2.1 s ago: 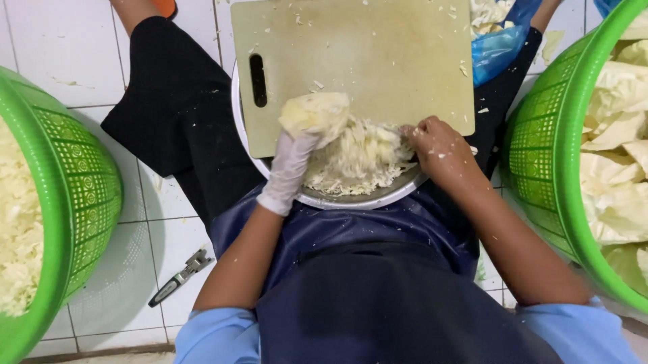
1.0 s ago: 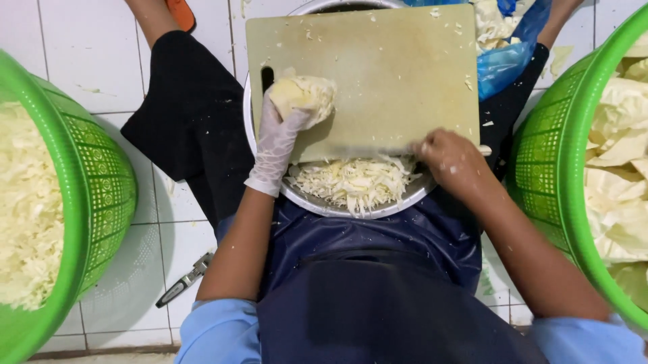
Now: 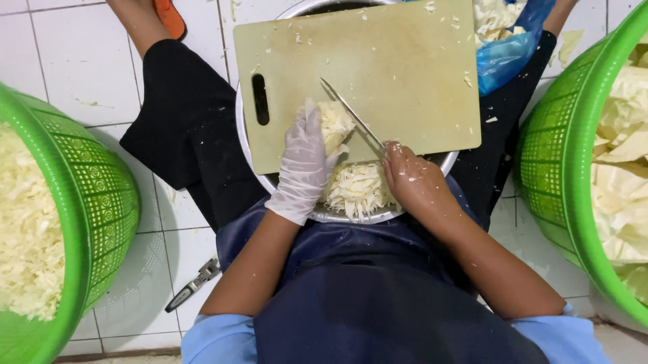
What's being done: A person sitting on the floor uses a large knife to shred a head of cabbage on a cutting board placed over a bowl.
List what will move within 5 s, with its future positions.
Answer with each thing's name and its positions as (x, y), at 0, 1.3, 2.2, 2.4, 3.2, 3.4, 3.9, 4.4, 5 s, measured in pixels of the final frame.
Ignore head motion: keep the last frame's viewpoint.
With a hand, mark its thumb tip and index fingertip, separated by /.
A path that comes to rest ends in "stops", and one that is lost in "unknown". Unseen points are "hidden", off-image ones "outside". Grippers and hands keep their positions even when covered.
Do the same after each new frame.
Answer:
cabbage chunk: (332, 124) (324, 124) (322, 126) (320, 127) (320, 129) (321, 130) (277, 99) (327, 120) (330, 118)
kitchen knife: (364, 127) (347, 120) (350, 117) (344, 122) (346, 125) (345, 126) (365, 133) (371, 119) (348, 107)
left hand: (348, 149)/(317, 107) (346, 148)/(307, 102) (337, 149)/(305, 108) (338, 150)/(307, 111) (338, 150)/(306, 115) (346, 160)/(304, 111) (306, 124)/(249, 79) (354, 150)/(312, 104) (346, 150)/(310, 109)
right hand: (383, 163)/(387, 148) (368, 157)/(371, 140) (367, 158)/(378, 139) (365, 161)/(371, 143) (367, 162)/(373, 141) (362, 162)/(370, 143) (403, 148)/(382, 130) (402, 160)/(407, 145) (369, 149)/(371, 128)

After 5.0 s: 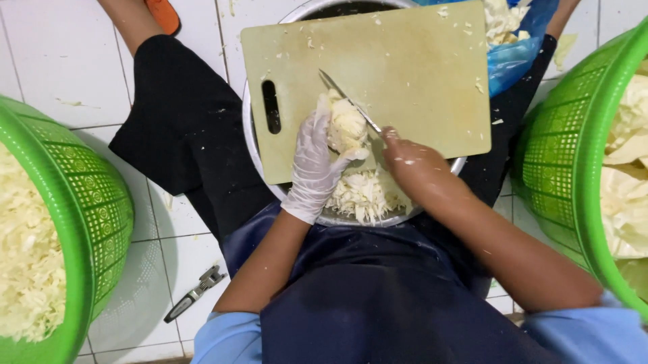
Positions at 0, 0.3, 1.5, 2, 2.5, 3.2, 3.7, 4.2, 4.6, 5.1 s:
cabbage chunk: (345, 125) (346, 129) (335, 129) (335, 127) (335, 128) (335, 128) (317, 140) (308, 150) (311, 142) (310, 139)
kitchen knife: (363, 114) (379, 121) (363, 135) (360, 125) (357, 125) (361, 130) (344, 137) (380, 85) (367, 149) (360, 155)
left hand: (362, 158)/(325, 116) (364, 161)/(325, 116) (340, 146)/(318, 117) (338, 142)/(316, 123) (342, 141)/(317, 125) (342, 142)/(317, 126) (316, 139)/(298, 125) (330, 185)/(290, 130) (336, 162)/(297, 111) (343, 166)/(295, 111)
right hand: (387, 157)/(387, 135) (395, 162)/(401, 138) (384, 170)/(390, 148) (380, 164)/(384, 143) (374, 163)/(378, 143) (378, 170)/(382, 149) (372, 176)/(370, 152) (407, 114)/(409, 93) (395, 185)/(401, 173) (386, 193)/(392, 178)

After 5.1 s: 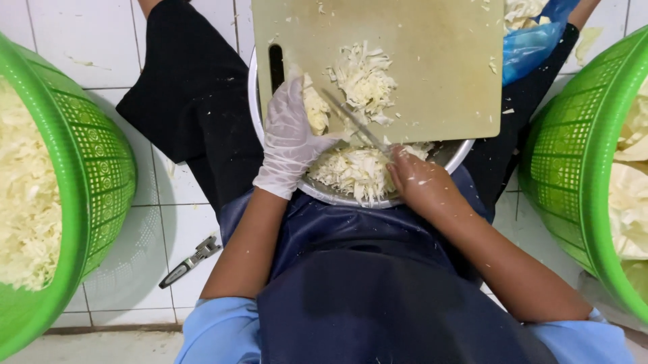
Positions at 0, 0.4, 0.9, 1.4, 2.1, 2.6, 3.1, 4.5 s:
cabbage chunk: (314, 106) (316, 106) (315, 109) (305, 64) (336, 38) (305, 55) (306, 47) (327, 69)
kitchen knife: (364, 129) (376, 134) (412, 78) (390, 147) (422, 142) (407, 176) (406, 179) (403, 162)
pale green cutting board: (379, 62) (379, 62) (379, 62) (379, 62) (379, 62) (387, 49) (386, 50) (395, 68)
pile of shredded cabbage: (357, 172) (357, 172) (357, 172) (359, 174) (372, 158) (367, 159) (364, 159) (368, 166)
left hand: (346, 137)/(301, 75) (338, 114)/(298, 76) (335, 126)/(301, 76) (334, 88)/(285, 36) (357, 66)/(319, 9) (327, 61)/(305, 39) (323, 41)/(304, 49) (330, 54)/(336, 64)
right hand: (388, 169)/(395, 156) (398, 174)/(402, 156) (432, 116)/(435, 101) (404, 153)/(412, 143) (437, 157)/(436, 163) (432, 183)/(424, 179) (440, 191)/(426, 181) (437, 178)/(417, 161)

